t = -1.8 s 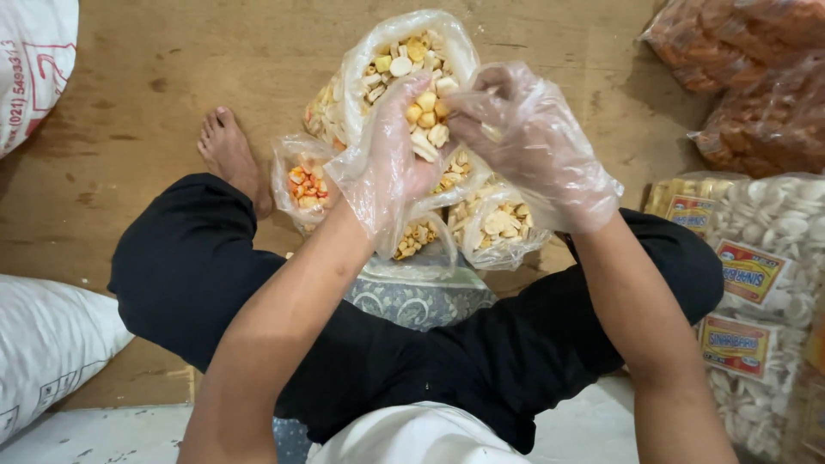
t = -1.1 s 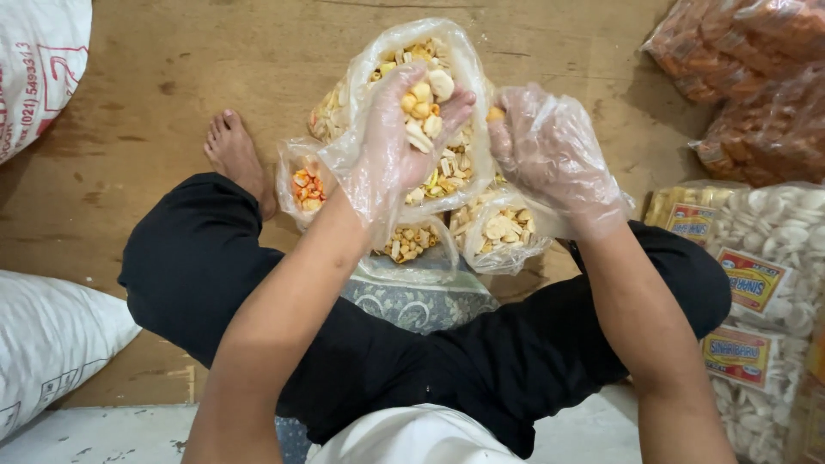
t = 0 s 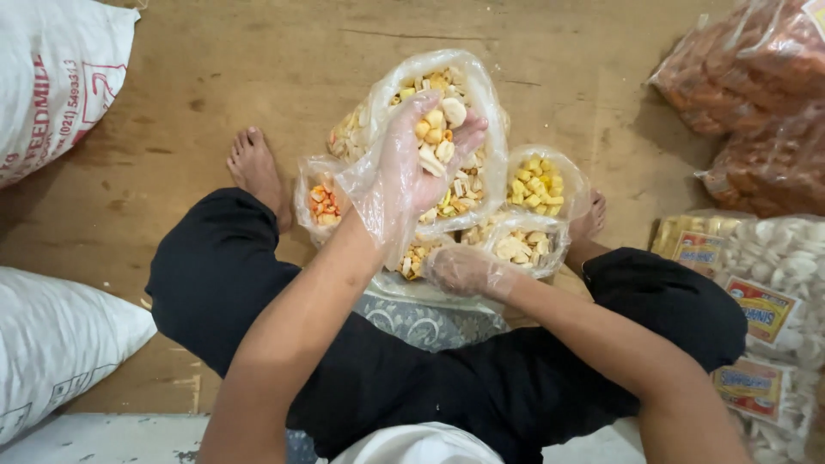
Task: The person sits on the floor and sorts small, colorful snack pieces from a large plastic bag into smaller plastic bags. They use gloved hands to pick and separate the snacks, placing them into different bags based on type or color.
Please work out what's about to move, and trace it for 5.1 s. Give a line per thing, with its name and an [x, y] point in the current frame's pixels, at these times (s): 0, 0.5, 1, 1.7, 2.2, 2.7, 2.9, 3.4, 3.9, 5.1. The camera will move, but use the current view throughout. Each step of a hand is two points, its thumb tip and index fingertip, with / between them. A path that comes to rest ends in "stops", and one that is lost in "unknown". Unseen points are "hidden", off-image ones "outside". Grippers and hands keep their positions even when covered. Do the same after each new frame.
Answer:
handful of mixed snack pieces: [436, 135] [442, 137] [456, 155] [486, 178] [497, 178] [478, 162] [463, 165] [446, 184] [455, 191] [445, 160]
round white cracker: [454, 112] [461, 115] [493, 137] hidden hidden hidden hidden hidden hidden hidden
left hand: [436, 99]/[456, 99] [446, 98]/[457, 104] [468, 108]/[481, 125] [506, 147]/[512, 150] [519, 135]/[512, 147] [492, 131]/[508, 137] [473, 131]/[489, 138] [459, 150]/[471, 154] [469, 158]/[472, 166] [460, 121]/[478, 124]
right hand: [429, 270]/[442, 278] [497, 145]/[493, 132] [499, 146]/[506, 133] [529, 169]/[524, 146] [513, 167]/[529, 158] [564, 216]/[584, 228] [544, 251]/[573, 241] [471, 182]/[468, 152] [466, 192]/[473, 168] [426, 279]/[458, 285]

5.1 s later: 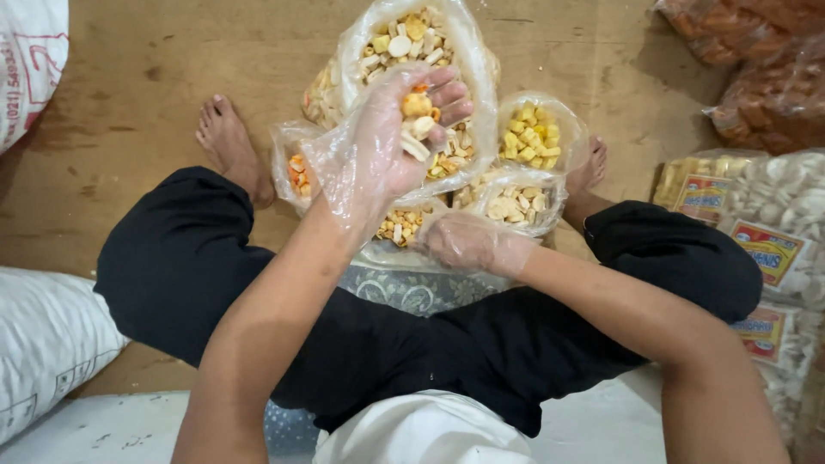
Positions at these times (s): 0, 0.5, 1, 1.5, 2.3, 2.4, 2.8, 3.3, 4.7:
handful of mixed snack pieces: [418, 119] [421, 119] [433, 132] [446, 137] [456, 155] [452, 166] [395, 176] [428, 200] [453, 167]
left hand: [431, 71]/[452, 73] [430, 73]/[452, 77] [448, 96]/[460, 98] [466, 100]/[467, 110] [484, 137]/[476, 140] [479, 140]/[469, 145] [411, 145]/[414, 145] [441, 168]/[445, 172] [462, 123]/[471, 135]
right hand: [415, 248]/[449, 252] [455, 239]/[473, 247] [455, 167]/[456, 137] [453, 174]/[461, 151] [466, 205]/[461, 195] [482, 208]/[470, 191] [529, 189]/[525, 191] [509, 217]/[511, 221] [492, 174]/[488, 142]

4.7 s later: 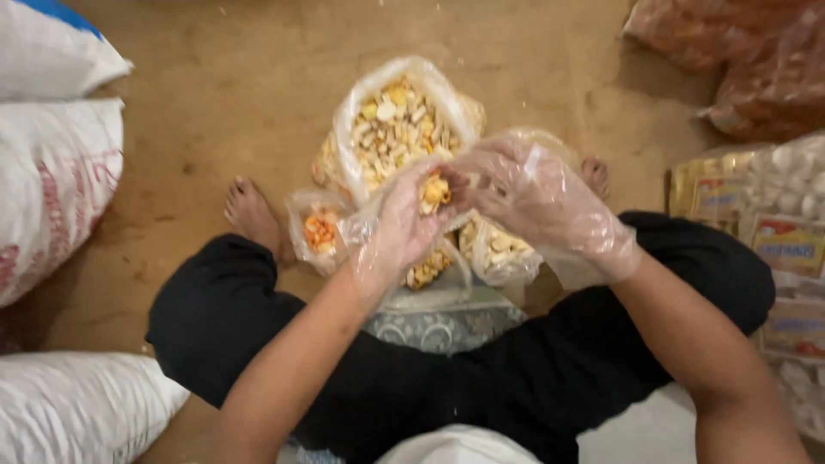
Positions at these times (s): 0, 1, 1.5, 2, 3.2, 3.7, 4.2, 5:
handful of mixed snack pieces: [434, 193] [426, 194] [430, 193] [448, 190] [383, 167] [390, 163] [408, 157] [408, 155]
left hand: [436, 154]/[446, 163] [438, 161]/[454, 160] [441, 161]/[454, 160] [465, 168]/[465, 167] [389, 135]/[402, 136] [389, 131]/[409, 128] [402, 135]/[414, 128] [413, 124]/[414, 118]
right hand: [464, 193]/[454, 165] [438, 187]/[440, 176] [434, 191]/[435, 170] [455, 189]/[455, 166] [452, 171]/[467, 194] [447, 263]/[447, 257] [404, 161]/[407, 132] [412, 143]/[416, 152]

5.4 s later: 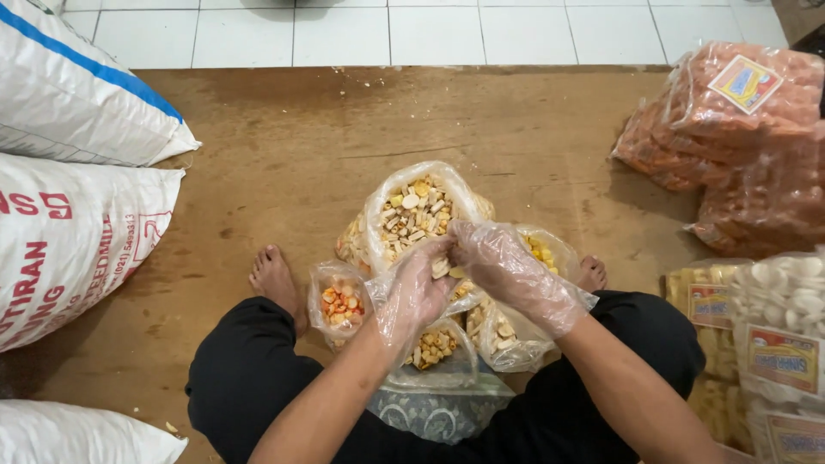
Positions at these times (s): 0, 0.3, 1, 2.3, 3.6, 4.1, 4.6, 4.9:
handful of mixed snack pieces: [443, 267] [457, 275] [446, 276] [438, 275] [462, 276] [456, 252] [414, 240] [403, 245]
left hand: [450, 243]/[450, 240] [466, 247]/[468, 246] [440, 255]/[447, 253] [444, 245]/[451, 243] [471, 245]/[470, 248] [449, 206]/[460, 221] [404, 207]/[417, 221] [397, 219]/[407, 216]
right hand: [454, 250]/[449, 258] [451, 262]/[456, 263] [495, 255]/[499, 244] [426, 357]/[456, 364] [464, 257]/[476, 247] [470, 248]/[483, 251] [471, 279]/[489, 288] [441, 352]/[463, 343]

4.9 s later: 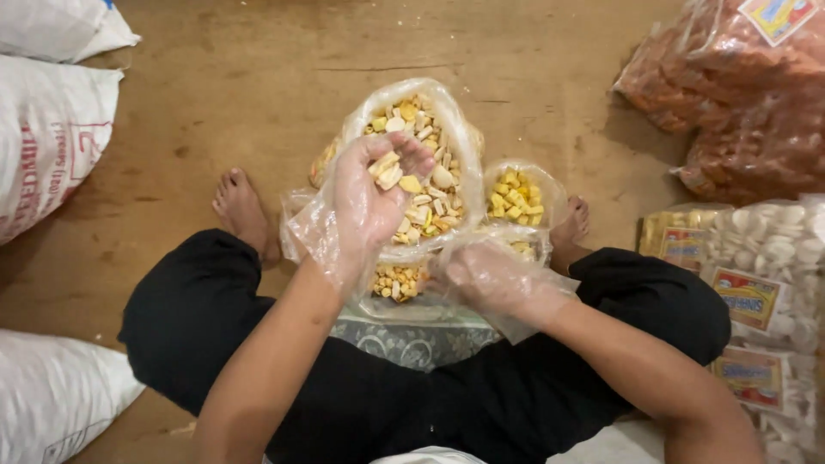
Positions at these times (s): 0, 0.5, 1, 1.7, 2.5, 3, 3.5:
handful of mixed snack pieces: [392, 173] [415, 183] [415, 179] [433, 181] [452, 183] hidden hidden
left hand: [386, 141]/[397, 138] [411, 167]/[433, 147] [415, 164]/[430, 143] [477, 166]/[479, 163] [448, 154]/[467, 167] [463, 160]/[482, 178] [347, 144]/[351, 136]
right hand: [427, 289]/[450, 281] [442, 223]/[451, 204] [490, 186]/[483, 187] [458, 201]/[450, 172] [521, 227]/[539, 211] [493, 213]/[488, 206] [509, 247]/[507, 259]

